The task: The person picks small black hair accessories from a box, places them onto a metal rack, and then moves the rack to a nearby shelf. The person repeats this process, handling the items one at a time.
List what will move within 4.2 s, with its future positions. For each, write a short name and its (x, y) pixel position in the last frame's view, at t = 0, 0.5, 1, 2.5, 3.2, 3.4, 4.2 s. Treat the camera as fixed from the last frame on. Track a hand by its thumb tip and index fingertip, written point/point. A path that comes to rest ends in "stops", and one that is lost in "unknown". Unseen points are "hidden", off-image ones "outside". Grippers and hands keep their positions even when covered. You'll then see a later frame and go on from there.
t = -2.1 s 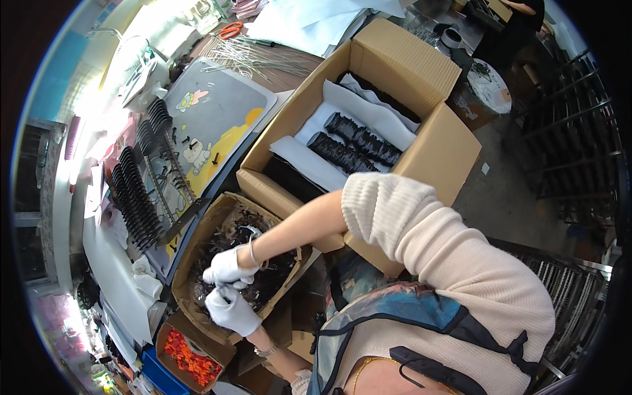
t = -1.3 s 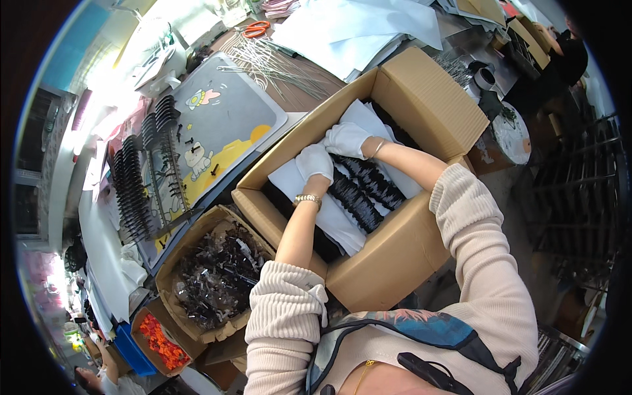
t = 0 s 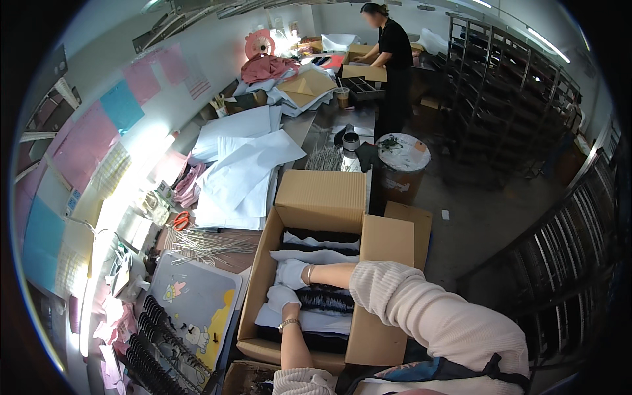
bunch of black hair clips: (155, 309) (155, 309) (156, 313) hidden (149, 328) (163, 314) (207, 330)
left hand: (280, 285)/(281, 290) (277, 286)/(277, 287) (161, 331)/(146, 311) (163, 317)/(156, 306) (169, 319)/(170, 314) (174, 318)/(177, 320) (155, 321)/(154, 321)
right hand: (283, 283)/(284, 282) (276, 276)/(279, 270) (169, 315)/(152, 300) (166, 320)/(158, 312) (157, 310)/(154, 305) (162, 301)/(158, 293) (188, 325)/(194, 329)

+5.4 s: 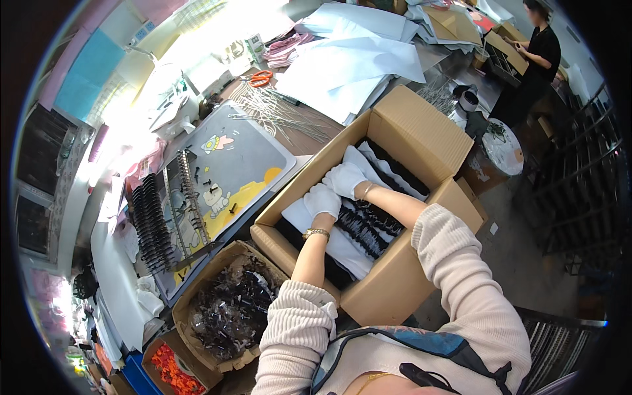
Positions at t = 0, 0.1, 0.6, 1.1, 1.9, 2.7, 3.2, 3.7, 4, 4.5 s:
bunch of black hair clips: (150, 257) (150, 257) (150, 257) (160, 254) (175, 250) (146, 251) (246, 328) (243, 348) (225, 320) (255, 262)
bunch of black hair clips: (164, 252) (164, 252) (164, 252) (164, 252) (172, 251) (174, 241) (199, 286) (233, 330) (229, 319) (279, 233)
left hand: (332, 187)/(328, 191) (332, 188)/(327, 192) (302, 234)/(306, 232) (179, 260)/(156, 243) (179, 260)/(168, 243) (152, 254)/(141, 243) (240, 318)/(229, 289) (248, 341)/(244, 327) (235, 319)/(223, 308) (264, 264)/(251, 250)
right hand: (327, 183)/(332, 185) (328, 184)/(333, 186) (291, 184)/(301, 182) (196, 249)/(181, 235) (177, 257)/(167, 237) (165, 251)/(168, 247) (229, 316)/(230, 309) (244, 337)/(249, 329) (235, 328)/(241, 324) (284, 247)/(275, 236)

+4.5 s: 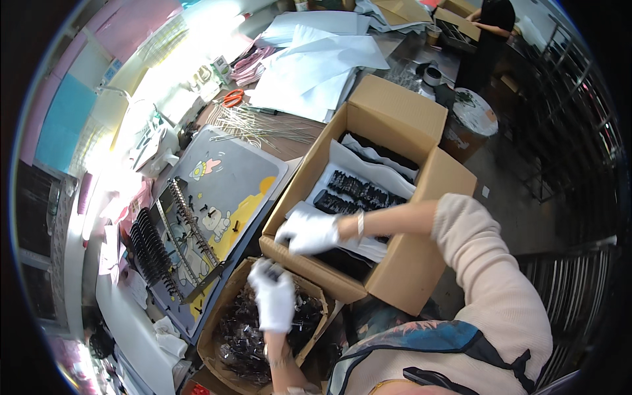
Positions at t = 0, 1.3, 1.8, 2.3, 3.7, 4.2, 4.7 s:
bunch of black hair clips: (147, 266) (147, 266) (147, 266) (147, 266) (166, 266) (164, 259) (146, 272)
bunch of black hair clips: (159, 254) (159, 254) (159, 254) (159, 254) (173, 274) (165, 256) (164, 244)
left hand: (281, 273)/(264, 262) (319, 190)/(315, 197) (324, 190)/(321, 196) (305, 215)/(307, 214) (174, 269)/(173, 256) (171, 263)/(160, 248) (156, 268)/(153, 265)
right hand: (296, 250)/(283, 244) (315, 185)/(318, 186) (320, 187)/(324, 185) (307, 168)/(313, 165) (174, 274)/(163, 248) (172, 261)/(161, 250) (172, 251)/(165, 239)

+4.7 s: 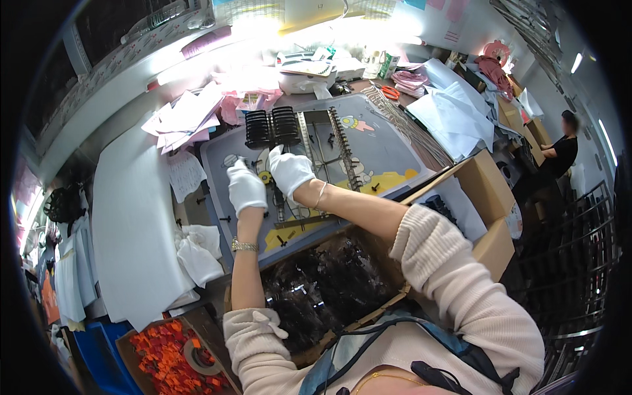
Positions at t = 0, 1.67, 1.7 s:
bunch of black hair clips: (242, 162) (446, 238) (449, 230)
bunch of black hair clips: (276, 153) (440, 186) (438, 186)
left hand: (249, 167)/(245, 163) (437, 246)/(434, 238) (438, 233)/(434, 228)
right hand: (282, 165)/(281, 150) (442, 191)/(439, 187) (440, 193)/(437, 187)

